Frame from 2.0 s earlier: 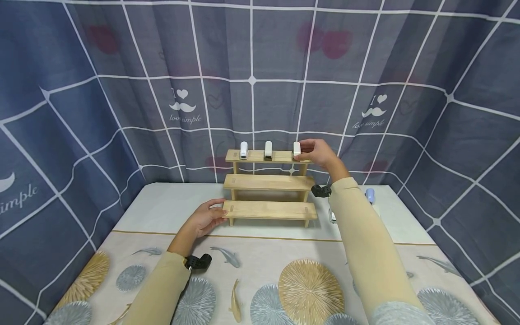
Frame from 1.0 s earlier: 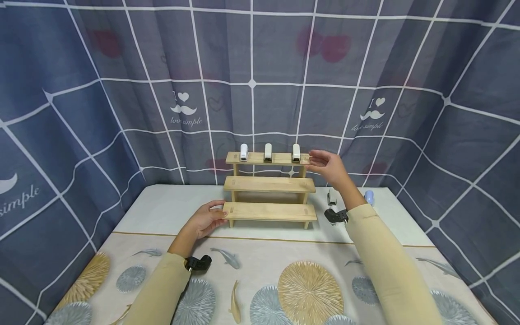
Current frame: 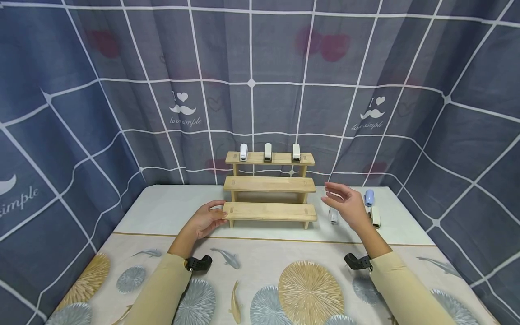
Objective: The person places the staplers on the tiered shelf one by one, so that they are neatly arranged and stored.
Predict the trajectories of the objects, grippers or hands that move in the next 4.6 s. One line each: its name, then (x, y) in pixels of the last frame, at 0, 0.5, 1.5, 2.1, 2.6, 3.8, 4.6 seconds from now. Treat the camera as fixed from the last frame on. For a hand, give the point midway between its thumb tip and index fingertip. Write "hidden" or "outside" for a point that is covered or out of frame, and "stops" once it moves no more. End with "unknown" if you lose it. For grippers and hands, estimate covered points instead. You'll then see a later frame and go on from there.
right hand: (324, 192) (339, 208) (369, 220) (376, 217) (374, 215) (373, 217) (371, 218)

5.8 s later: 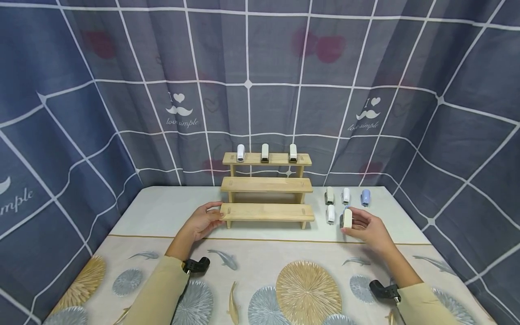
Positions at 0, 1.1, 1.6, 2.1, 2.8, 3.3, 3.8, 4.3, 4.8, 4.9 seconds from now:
cream mini stapler: (347, 218) (310, 211) (295, 200) (277, 193) (255, 183) (242, 178) stops
right hand: (346, 221) (307, 213) (291, 203) (273, 195) (250, 185) (237, 179) stops

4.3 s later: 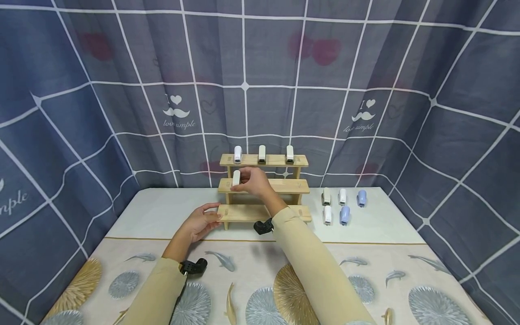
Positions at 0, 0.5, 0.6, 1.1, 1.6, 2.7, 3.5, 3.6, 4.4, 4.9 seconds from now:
right hand: (230, 182) (232, 181) (234, 181) (248, 186) (270, 193) (324, 204) (344, 208) (346, 208) (342, 214) (343, 216)

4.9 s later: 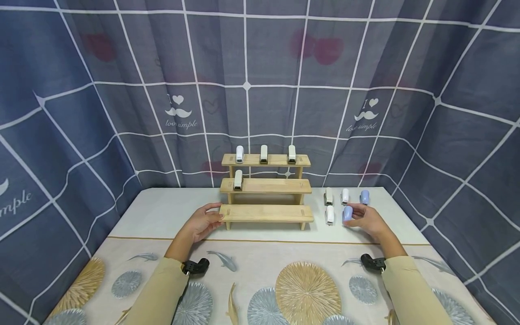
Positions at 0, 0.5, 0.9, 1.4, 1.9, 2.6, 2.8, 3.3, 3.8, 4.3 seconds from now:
blue mini stapler: (347, 214) (347, 214) (347, 213) (346, 217) (344, 217) (334, 220) (327, 219) (312, 217) (300, 212) (288, 203)
right hand: (345, 216) (346, 217) (346, 217) (345, 220) (344, 221) (333, 223) (327, 223) (312, 220) (299, 215) (287, 206)

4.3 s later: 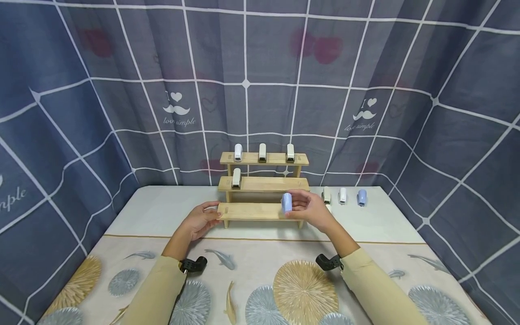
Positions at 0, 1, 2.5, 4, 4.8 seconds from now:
blue mini stapler: (287, 202) (267, 182) (262, 178) stops
right hand: (285, 205) (263, 184) (260, 180) (294, 198) (323, 210)

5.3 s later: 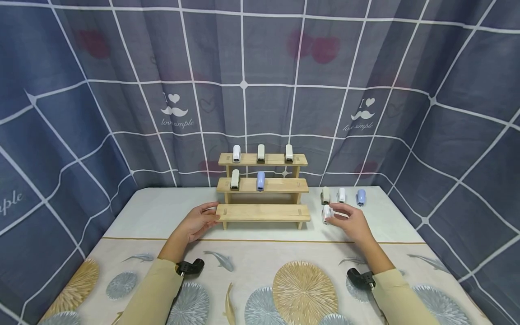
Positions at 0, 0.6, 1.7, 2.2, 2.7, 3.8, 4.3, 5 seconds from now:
white mini stapler: (327, 213) (327, 213) (326, 213) (327, 213) (325, 216) (315, 214) (305, 206) (295, 193)
right hand: (328, 213) (326, 212) (325, 216) (325, 216) (324, 220) (315, 216) (304, 208) (294, 196)

